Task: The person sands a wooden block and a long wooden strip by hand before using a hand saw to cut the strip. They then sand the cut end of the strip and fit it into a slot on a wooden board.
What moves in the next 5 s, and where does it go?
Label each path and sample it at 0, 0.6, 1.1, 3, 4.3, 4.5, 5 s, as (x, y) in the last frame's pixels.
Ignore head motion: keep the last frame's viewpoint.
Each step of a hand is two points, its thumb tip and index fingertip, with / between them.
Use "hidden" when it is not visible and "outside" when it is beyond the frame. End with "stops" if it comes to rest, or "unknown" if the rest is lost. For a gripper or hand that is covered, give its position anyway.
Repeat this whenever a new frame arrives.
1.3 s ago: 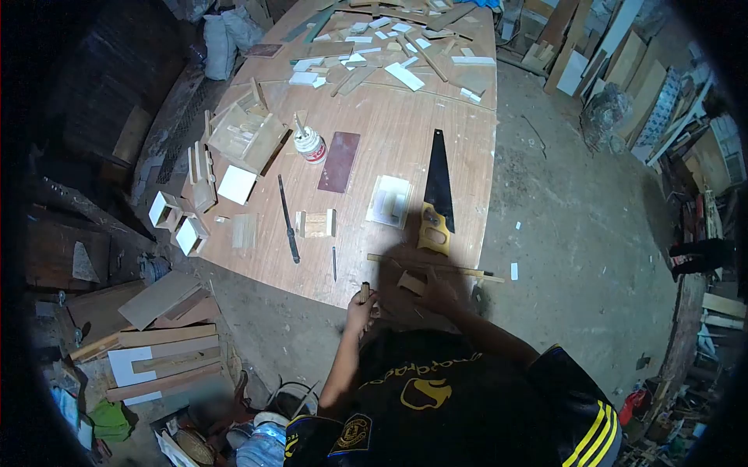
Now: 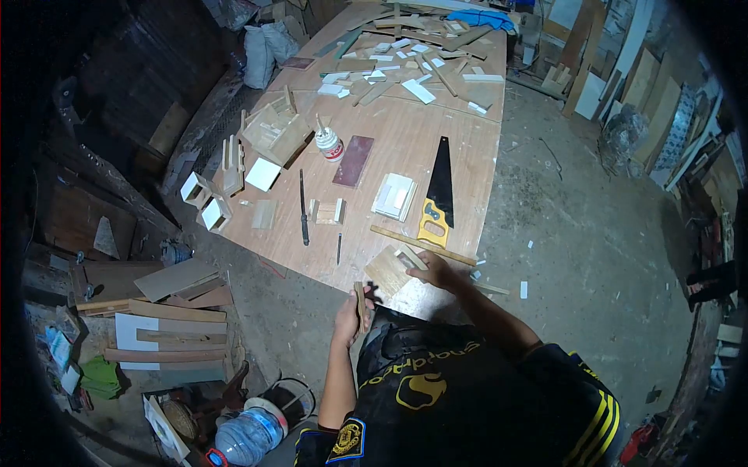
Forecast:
sanding block with reddish sandpaper: (410, 257) (426, 274) (430, 275) (291, 218) (277, 240) (279, 262) (274, 235)
small wooden block: (360, 299) (411, 290) (407, 291) (288, 264) (271, 276) stops
left hand: (353, 290)/(368, 289) (416, 289)/(420, 295) (395, 293)/(411, 303) (274, 262)/(292, 259) (261, 269)/(280, 272) stops
right hand: (408, 276)/(414, 260) (431, 296)/(423, 260) (438, 293)/(434, 257) (296, 256)/(280, 226) (290, 264)/(281, 241) (294, 263)/(278, 250) (283, 260)/(269, 235)

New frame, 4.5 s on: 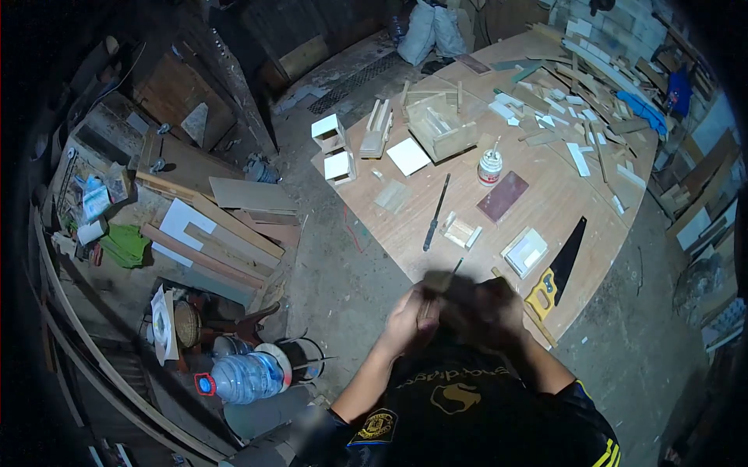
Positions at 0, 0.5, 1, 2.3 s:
sanding block with reddish sandpaper: (453, 291) (477, 272) (470, 255) (444, 278)
left hand: (420, 282)/(436, 299) (429, 288)/(439, 298) (419, 294)/(432, 303) (423, 307)/(417, 297)
right hand: (464, 297)/(465, 283) (468, 297)/(477, 272) (468, 290)/(475, 257) (450, 306)/(457, 266)

